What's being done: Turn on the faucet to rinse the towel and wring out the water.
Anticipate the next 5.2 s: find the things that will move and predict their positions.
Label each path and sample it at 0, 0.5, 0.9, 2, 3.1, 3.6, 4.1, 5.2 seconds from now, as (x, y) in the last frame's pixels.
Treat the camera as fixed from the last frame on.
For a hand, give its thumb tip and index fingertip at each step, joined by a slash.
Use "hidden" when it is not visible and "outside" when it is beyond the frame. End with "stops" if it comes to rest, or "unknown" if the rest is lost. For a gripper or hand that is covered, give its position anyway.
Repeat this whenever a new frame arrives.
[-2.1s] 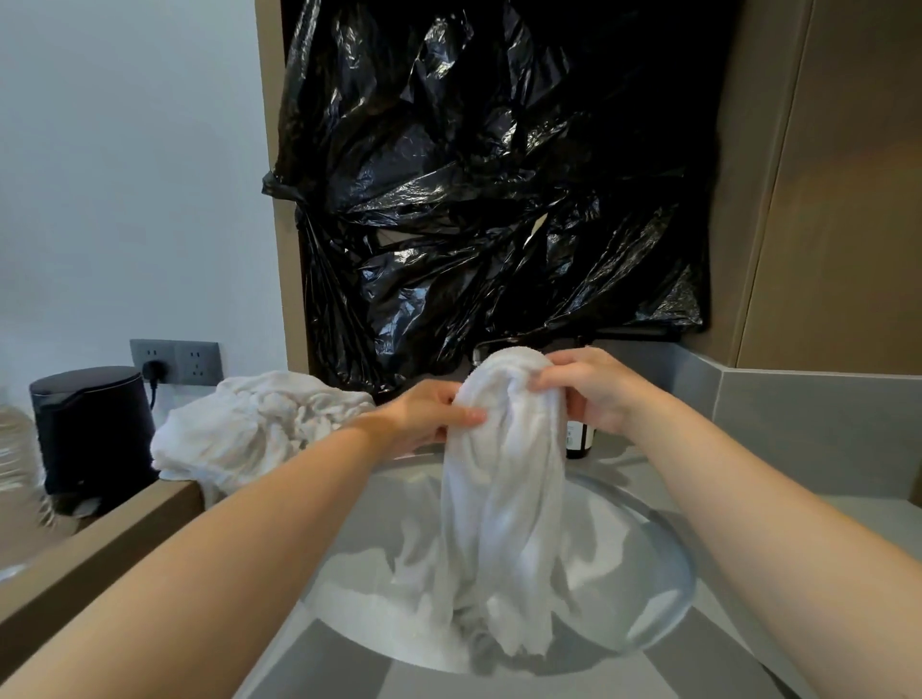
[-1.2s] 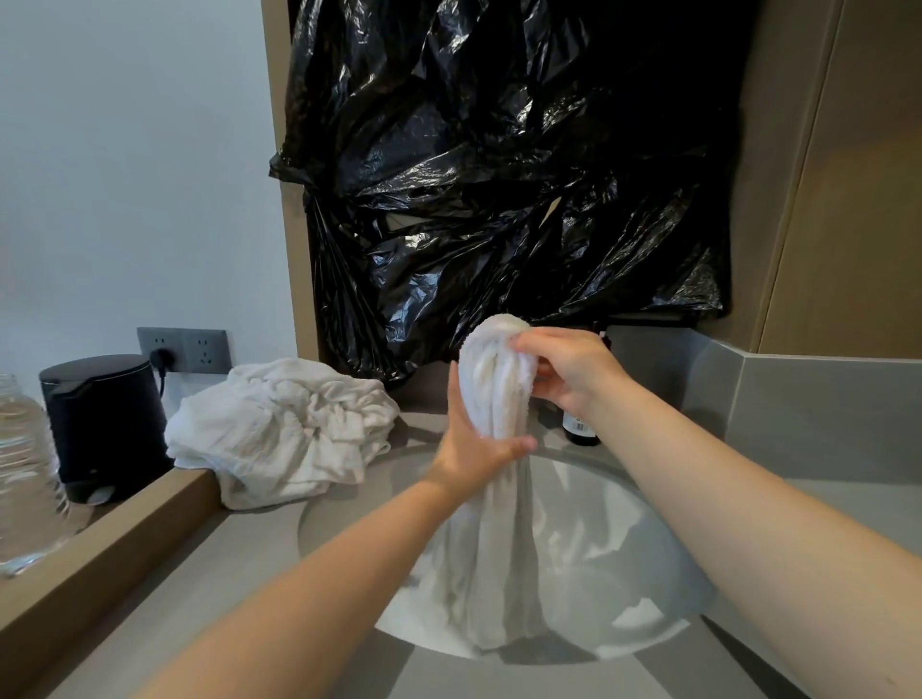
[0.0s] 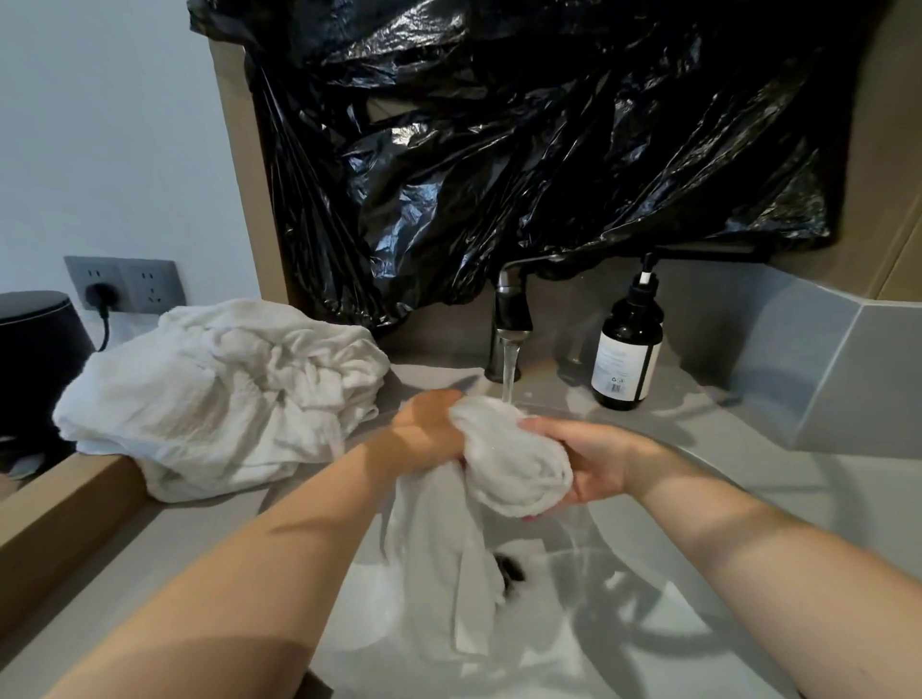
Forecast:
white hand towel: (464, 504) (459, 481) (460, 495) (477, 516) (485, 514) (487, 522) (523, 514) (503, 535)
left hand: (477, 438)/(471, 437) (457, 421)/(466, 414) (474, 459)/(481, 426) (486, 407)/(486, 414) (498, 381)/(508, 407) (490, 376)/(494, 398) (504, 493)/(497, 458) (488, 405)/(506, 420)
right hand: (511, 430)/(496, 456) (500, 413)/(489, 438) (527, 380)/(508, 420) (520, 402)/(509, 425) (533, 382)/(529, 405) (528, 393)/(523, 416) (560, 368)/(539, 387) (512, 389)/(505, 429)

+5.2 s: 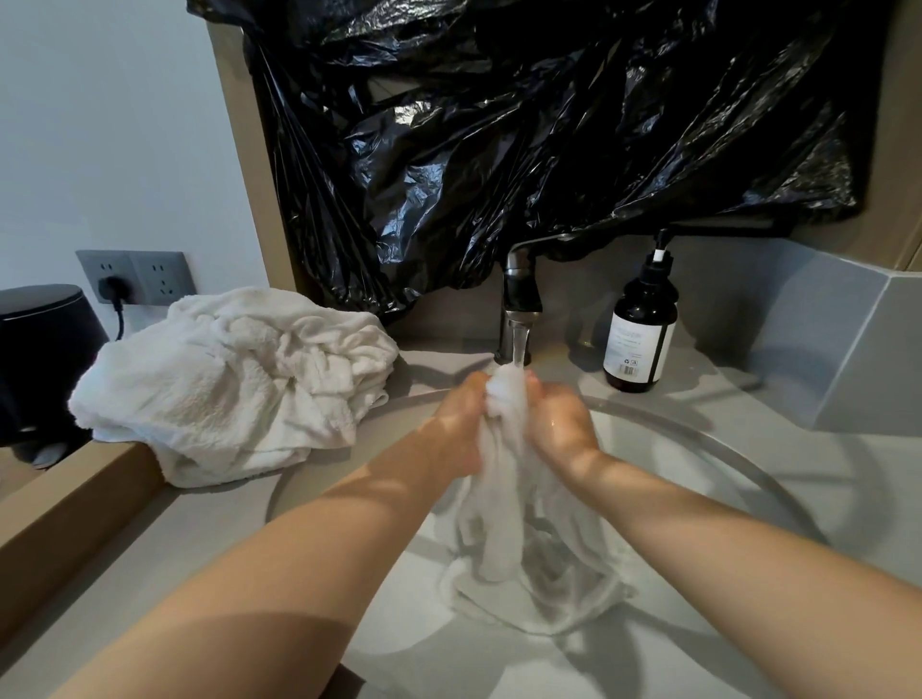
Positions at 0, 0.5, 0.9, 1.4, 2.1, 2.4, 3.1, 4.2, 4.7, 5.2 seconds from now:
white hand towel: (516, 519) (528, 506) (536, 502) (540, 479) (543, 510) (541, 512) (530, 519) (520, 519) (524, 550) (530, 547)
left hand: (499, 389)/(517, 405) (519, 398)/(533, 391) (529, 387)/(515, 386) (490, 396)/(472, 390) (493, 369)/(530, 396) (510, 388)/(530, 406) (493, 379)/(505, 396) (485, 366)/(514, 390) (433, 481)/(438, 480) (512, 541)/(529, 449)
right hand: (522, 373)/(516, 413) (536, 395)/(525, 410) (540, 393)/(520, 395) (598, 371)/(586, 364) (548, 365)/(547, 378) (550, 366)/(547, 383) (503, 371)/(506, 385) (520, 373)/(515, 390) (524, 423)/(518, 438) (552, 521)/(552, 500)

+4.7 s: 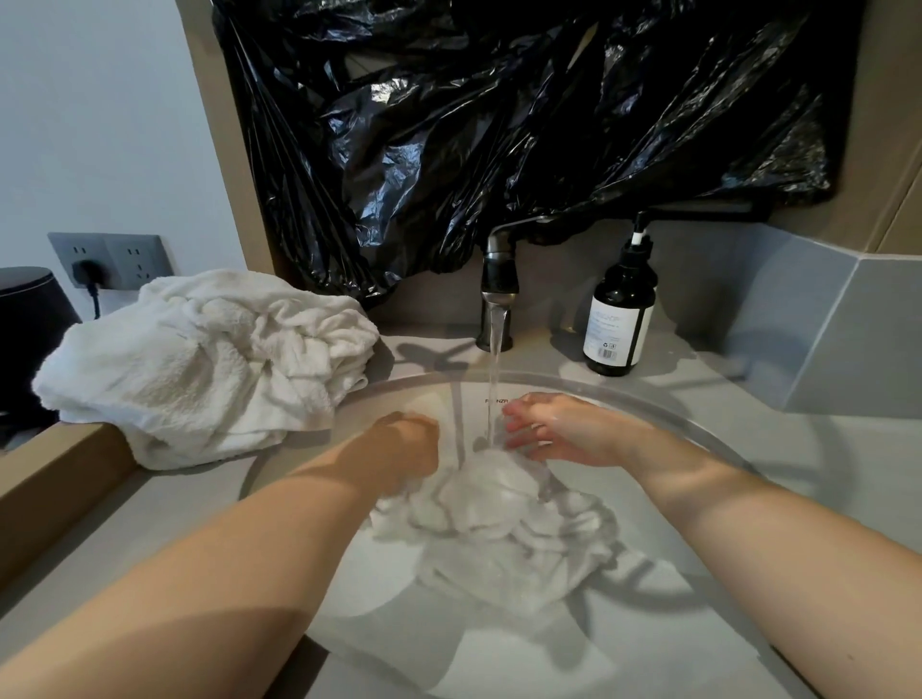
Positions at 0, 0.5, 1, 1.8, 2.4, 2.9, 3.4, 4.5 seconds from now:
white hand towel: (501, 530) (508, 527) (482, 484) (500, 474) (529, 424) (495, 458) (470, 457) (456, 489)
left hand: (414, 464)/(418, 464) (490, 522)/(509, 432) (508, 442)/(502, 431) (562, 423)/(541, 348) (582, 393)/(505, 298) (532, 434)/(543, 384) (505, 386)/(493, 385) (470, 366)/(484, 375)
right hand: (503, 406)/(498, 421) (530, 503)/(531, 483) (535, 408)/(516, 406) (526, 354)/(529, 340) (505, 212)/(512, 203) (606, 313)/(579, 311) (559, 332)/(552, 365) (504, 355)/(516, 387)

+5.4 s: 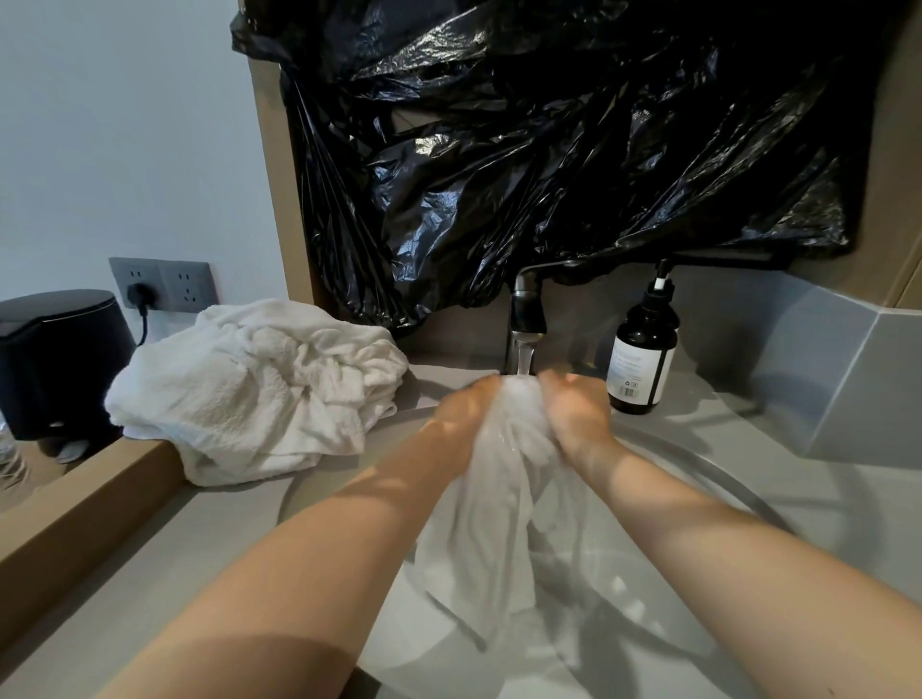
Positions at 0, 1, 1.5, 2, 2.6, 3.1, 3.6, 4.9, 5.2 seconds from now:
white hand towel: (497, 497) (490, 481) (493, 482) (491, 496) (486, 516) (496, 499) (507, 475) (513, 434) (522, 435)
left hand: (508, 376)/(507, 388) (493, 390)/(500, 393) (481, 363)/(499, 390) (495, 385)/(512, 397) (500, 428)/(513, 449) (546, 419)/(537, 433) (478, 366)/(520, 376) (495, 378)/(490, 382) (528, 357)/(477, 365)
right hand: (546, 376)/(553, 400) (563, 395)/(526, 432) (555, 409)/(541, 406) (551, 371)/(548, 382) (542, 380)/(550, 406) (568, 358)/(541, 385) (523, 393)/(499, 429) (505, 440)/(517, 422) (499, 424)/(532, 390)

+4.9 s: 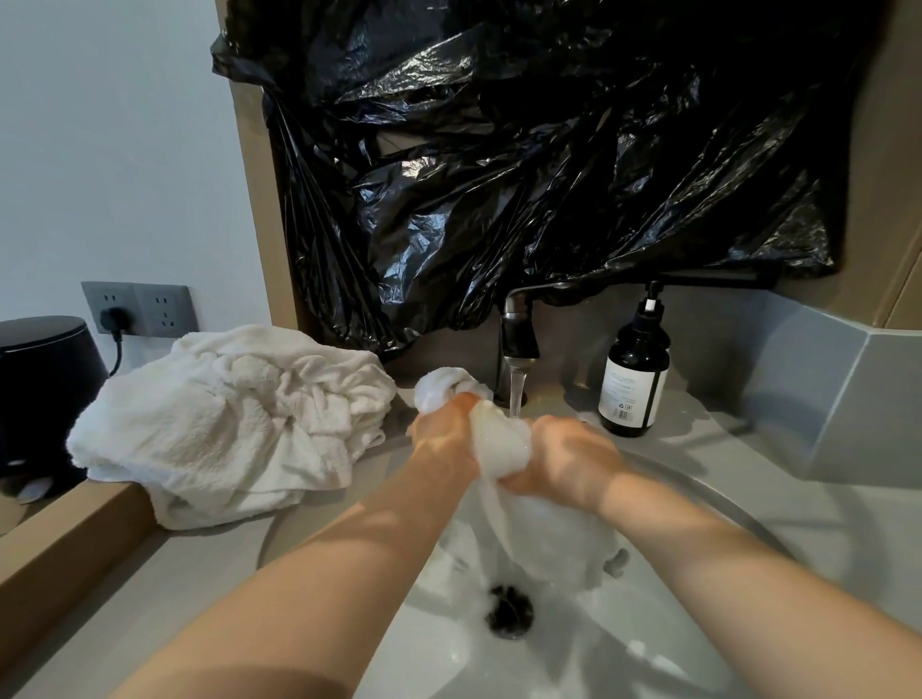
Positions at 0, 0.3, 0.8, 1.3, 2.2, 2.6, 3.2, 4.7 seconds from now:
white hand towel: (507, 461) (516, 462) (520, 474) (522, 465) (511, 451) (508, 451) (522, 437) (502, 439)
left hand: (487, 402)/(482, 407) (521, 381)/(468, 388) (496, 389)/(502, 397) (479, 375)/(487, 383) (497, 401)/(456, 399) (478, 397)/(427, 392) (530, 401)/(520, 414) (484, 399)/(481, 403)
right hand: (499, 468)/(511, 448) (492, 452)/(525, 414) (565, 381)/(533, 447) (545, 406)/(504, 456) (520, 477)/(525, 457) (514, 464)/(516, 431) (528, 467)/(553, 432) (535, 459)/(532, 442)

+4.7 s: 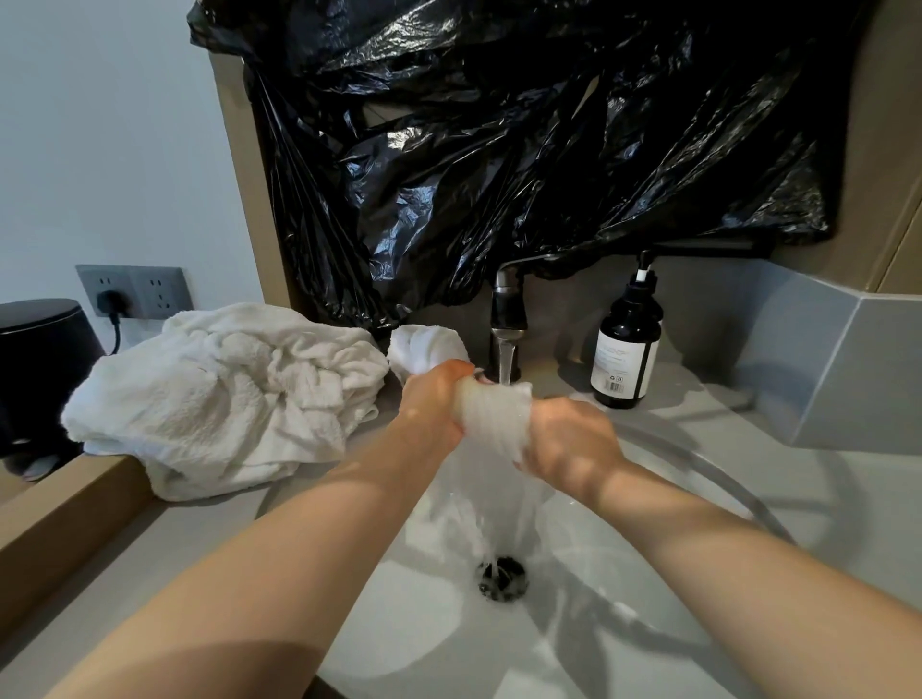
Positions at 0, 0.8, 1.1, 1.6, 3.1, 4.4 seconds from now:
white hand towel: (494, 412) (450, 460) (442, 450) (490, 455) (533, 471) (536, 511)
left hand: (475, 373)/(473, 377) (493, 417)/(473, 405) (488, 451)/(499, 416) (502, 404)/(512, 423) (500, 360)/(528, 391) (511, 427)/(514, 424)
right hand: (526, 431)/(524, 416) (541, 484)/(522, 486) (549, 372)/(540, 376) (548, 441)/(532, 415) (565, 419)/(567, 441) (609, 380)/(601, 374)

